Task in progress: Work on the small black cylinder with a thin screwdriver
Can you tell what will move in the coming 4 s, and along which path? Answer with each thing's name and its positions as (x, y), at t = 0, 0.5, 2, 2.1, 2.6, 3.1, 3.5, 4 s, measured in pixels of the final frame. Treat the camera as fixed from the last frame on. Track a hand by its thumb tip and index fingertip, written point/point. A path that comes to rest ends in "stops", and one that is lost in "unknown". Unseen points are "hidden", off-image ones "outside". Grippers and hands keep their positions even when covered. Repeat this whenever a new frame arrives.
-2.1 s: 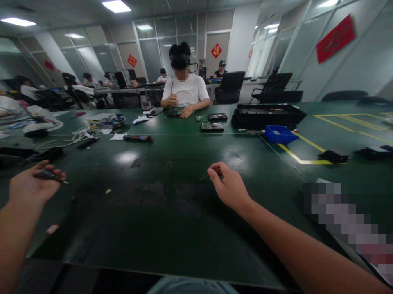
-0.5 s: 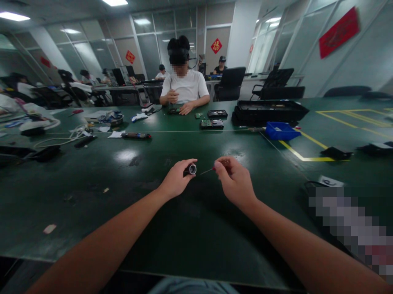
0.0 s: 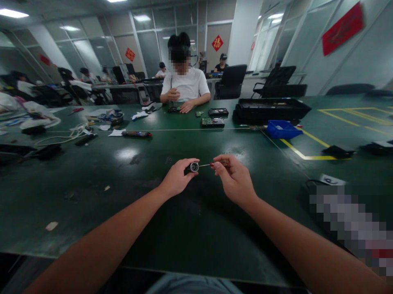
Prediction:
small black cylinder with silver rim: (193, 167) (193, 169) (194, 172) (194, 172) (192, 170) (191, 168) (187, 167) (182, 165)
left hand: (196, 172)/(199, 161) (198, 175)/(200, 164) (197, 177)/(202, 167) (197, 177)/(202, 168) (196, 175)/(198, 167) (199, 173)/(197, 164) (202, 181)/(204, 175) (193, 164)/(193, 166)

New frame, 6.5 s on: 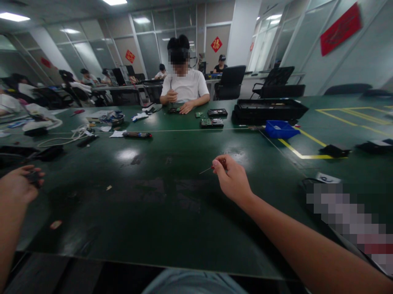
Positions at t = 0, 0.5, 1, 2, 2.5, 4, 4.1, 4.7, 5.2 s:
small black cylinder with silver rim: hidden hidden hidden (191, 163) (195, 170) (193, 167) stops
right hand: (214, 161)/(213, 164) (214, 161)/(213, 164) (213, 162)/(212, 165) (214, 160)/(213, 162) (211, 164)/(209, 166) (213, 162)/(215, 165) (213, 164)/(212, 162) (215, 162)/(211, 162) (223, 152)/(219, 157)

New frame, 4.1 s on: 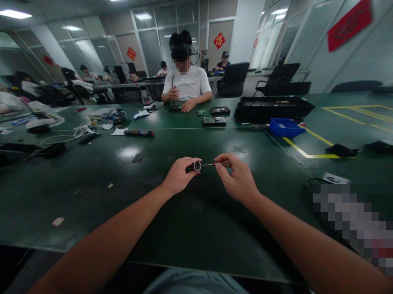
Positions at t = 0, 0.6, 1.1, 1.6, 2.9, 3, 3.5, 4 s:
small black cylinder with silver rim: (195, 166) (195, 166) (196, 165) (196, 165) (187, 157) (183, 153) (176, 157) (201, 173)
thin red-handled screwdriver: (214, 164) (215, 166) (217, 161) (217, 161) (224, 157) (225, 156) stops
left hand: (199, 172)/(202, 160) (199, 171)/(202, 160) (199, 170)/(203, 159) (199, 171)/(203, 159) (192, 162)/(192, 153) (190, 157)/(188, 149) (182, 147)/(182, 151) (206, 176)/(207, 171)
right hand: (216, 163)/(215, 161) (219, 161)/(214, 161) (227, 151)/(222, 155) (223, 153)/(220, 156) (234, 149)/(231, 153) (235, 149)/(232, 153) stops

